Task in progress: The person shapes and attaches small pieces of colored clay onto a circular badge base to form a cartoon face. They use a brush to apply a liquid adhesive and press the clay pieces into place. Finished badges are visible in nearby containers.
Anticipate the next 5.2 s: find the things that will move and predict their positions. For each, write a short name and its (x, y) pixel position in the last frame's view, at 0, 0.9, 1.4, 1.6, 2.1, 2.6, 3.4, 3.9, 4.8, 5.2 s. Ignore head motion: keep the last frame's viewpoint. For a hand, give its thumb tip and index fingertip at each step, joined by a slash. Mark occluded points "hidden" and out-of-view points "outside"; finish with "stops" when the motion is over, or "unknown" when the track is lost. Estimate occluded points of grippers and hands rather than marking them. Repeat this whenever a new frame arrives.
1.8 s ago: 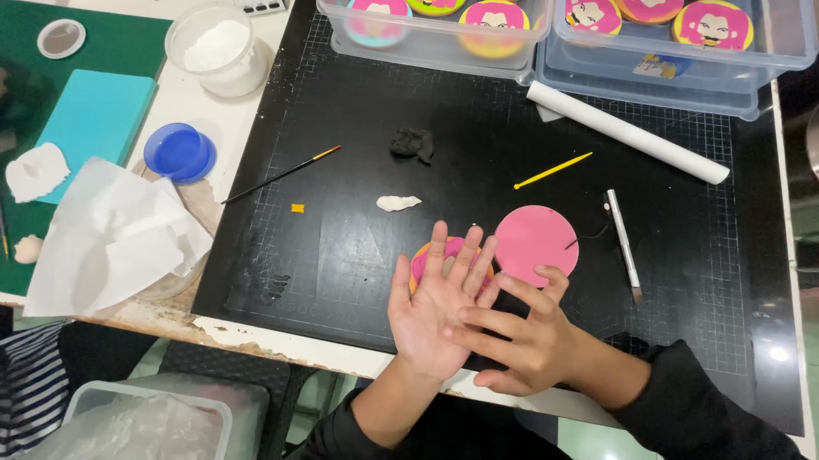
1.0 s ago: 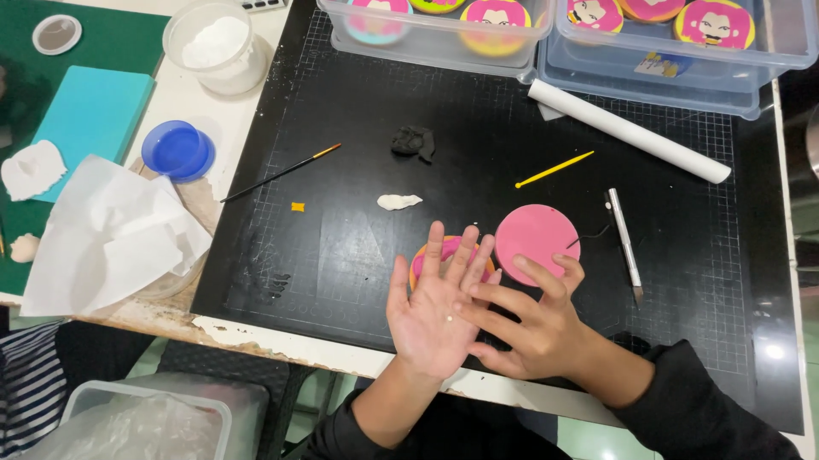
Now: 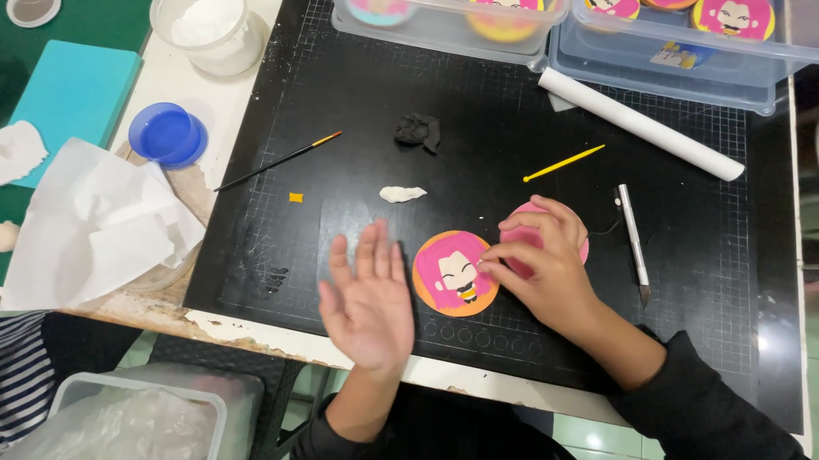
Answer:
left hand: (317, 285)/(337, 238) (311, 302)/(326, 258) (310, 305)/(326, 261) (310, 306)/(326, 262) (312, 307)/(328, 262) (312, 306)/(328, 263) (317, 307)/(336, 264) (316, 308)/(334, 265) (459, 328)/(417, 256) (476, 323)/(441, 251)
right hand: (483, 266)/(487, 256) (495, 274)/(474, 270) (505, 270)/(477, 265) (502, 273)/(475, 272) (507, 272)/(478, 270) (505, 273)/(473, 270) (510, 269)/(477, 264) (512, 269)/(476, 268) (488, 288)/(481, 241) (467, 331)/(473, 245)

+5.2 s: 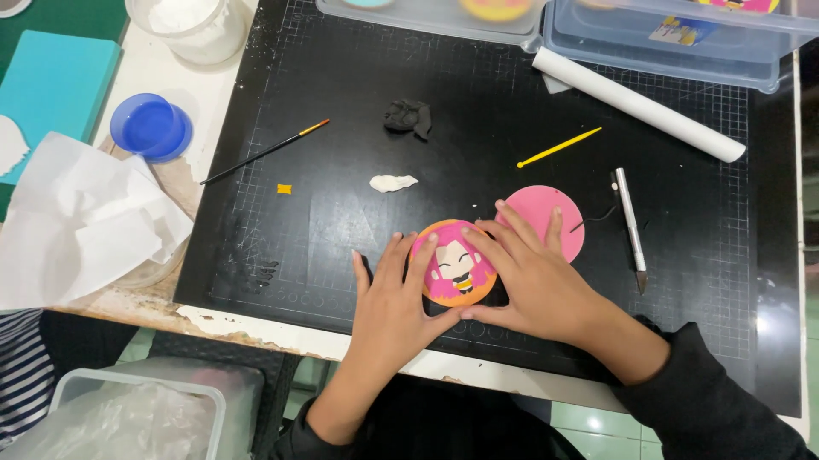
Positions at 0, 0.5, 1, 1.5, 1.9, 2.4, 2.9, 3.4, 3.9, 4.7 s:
round orange badge with pink-haired cartoon figure: (453, 263) (458, 261) (472, 291) (486, 345) (489, 350) (462, 342) (457, 363) (455, 367) (455, 325) (484, 271)
left hand: (470, 311)/(433, 239) (474, 307)/(380, 215) (506, 355)/(367, 266) (514, 439)/(400, 322) (510, 439)/(404, 323) (503, 434)/(365, 364) (410, 448)/(413, 380) (497, 450)/(416, 379) (486, 407)/(374, 336) (410, 250)/(476, 221)
right hand: (461, 319)/(466, 232) (486, 309)/(495, 218) (517, 340)/(500, 252) (519, 441)/(488, 351) (519, 446)/(491, 350) (494, 411)/(509, 318) (529, 426)/(490, 350) (557, 430)/(487, 347) (498, 408)/(490, 262) (499, 329)/(517, 282)

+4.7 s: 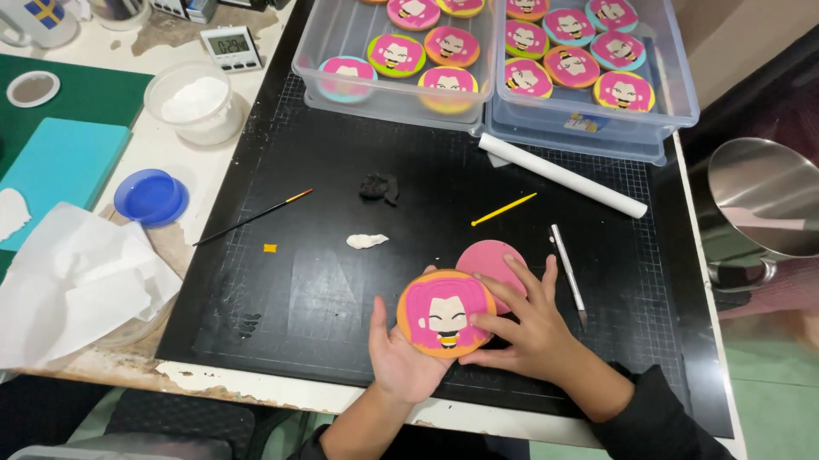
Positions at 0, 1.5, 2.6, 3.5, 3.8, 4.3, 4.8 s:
round orange badge with pink-haired cartoon figure: (445, 313) (441, 317) (440, 312) (436, 309) (436, 309) (420, 305) (404, 305)
tiny white clay ball: hidden hidden hidden (453, 308) (458, 304) (479, 292) (467, 307)
left hand: (380, 296)/(436, 269) (398, 325)/(429, 282) (395, 308)/(427, 272) (395, 300)/(425, 269) (392, 299)/(423, 269) (352, 295)/(374, 268) (375, 314)/(363, 270)
right hand: (460, 365)/(471, 319) (459, 316)/(468, 316) (458, 309)/(466, 311) (455, 309)/(464, 308) (460, 306)/(471, 311) (480, 299)/(483, 286) (472, 309)/(471, 305)

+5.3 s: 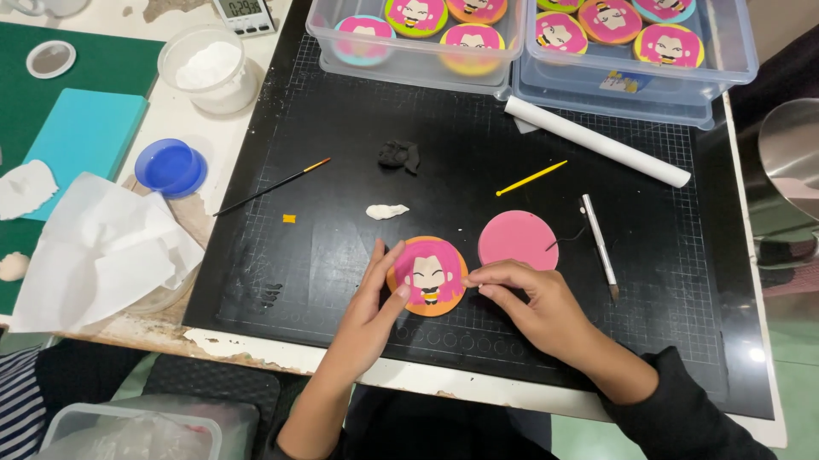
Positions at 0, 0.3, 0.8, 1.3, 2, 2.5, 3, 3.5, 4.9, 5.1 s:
tiny white clay ball: (476, 286) (453, 314) hidden hidden hidden hidden hidden hidden hidden (423, 332)
left hand: (409, 289)/(403, 243) (422, 311)/(433, 285) (432, 328)/(435, 319) (428, 328)/(428, 324) (346, 272)/(367, 297) (361, 269)/(366, 260) (406, 280)/(429, 283) (387, 265)/(430, 230) (373, 263)/(411, 226) (370, 263)/(406, 226)
right hand: (484, 290)/(468, 277) (452, 318)/(450, 309) (440, 323)/(429, 321) (433, 322)/(436, 327) (396, 212)/(394, 215) (397, 212)/(393, 218) (423, 285)/(408, 275) (446, 334)/(432, 326) (458, 378)/(425, 328) (458, 382)/(427, 335)

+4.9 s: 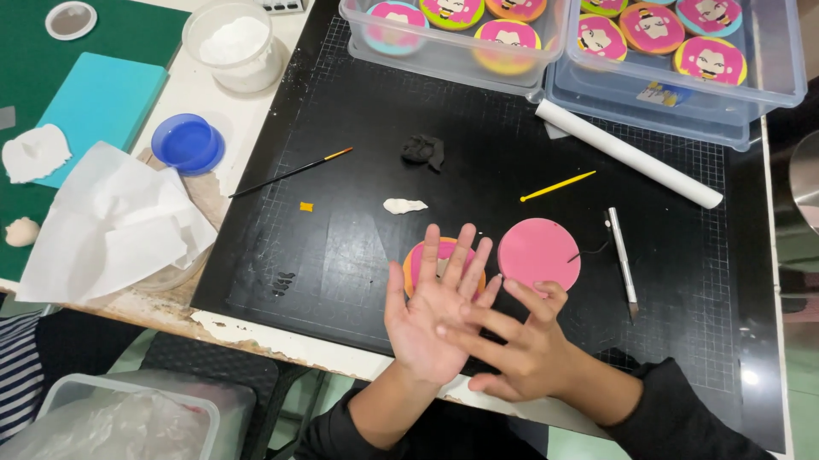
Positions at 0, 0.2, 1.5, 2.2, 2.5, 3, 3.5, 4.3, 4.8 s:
tiny white clay ball: hidden (443, 338) (454, 277) hidden hidden hidden hidden hidden hidden
left hand: (394, 262)/(436, 227) (390, 262)/(431, 226) (385, 281)/(391, 264) (393, 284)/(397, 268) stops
right hand: (478, 389)/(444, 334) (478, 394)/(446, 341) (465, 280)/(461, 277) (490, 282)/(462, 277) (490, 281)/(459, 279) (496, 278)/(463, 275) (495, 284)/(464, 281) (504, 282)/(467, 276) (504, 284)/(460, 276)

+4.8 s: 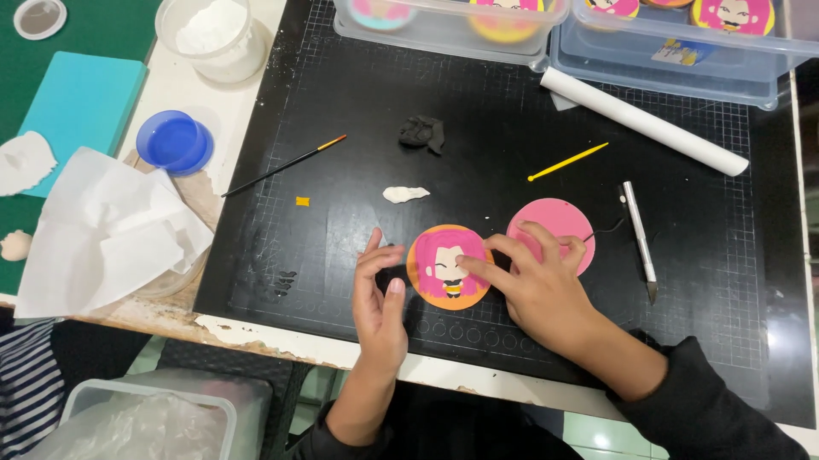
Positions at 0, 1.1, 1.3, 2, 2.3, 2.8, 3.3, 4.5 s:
right hand: (513, 269)/(467, 262) (513, 268)/(472, 265) (515, 268)/(469, 262) (505, 270)/(469, 264) (494, 273)/(454, 266) (494, 266)/(459, 255) (510, 271)/(472, 268) (523, 254)/(489, 249)

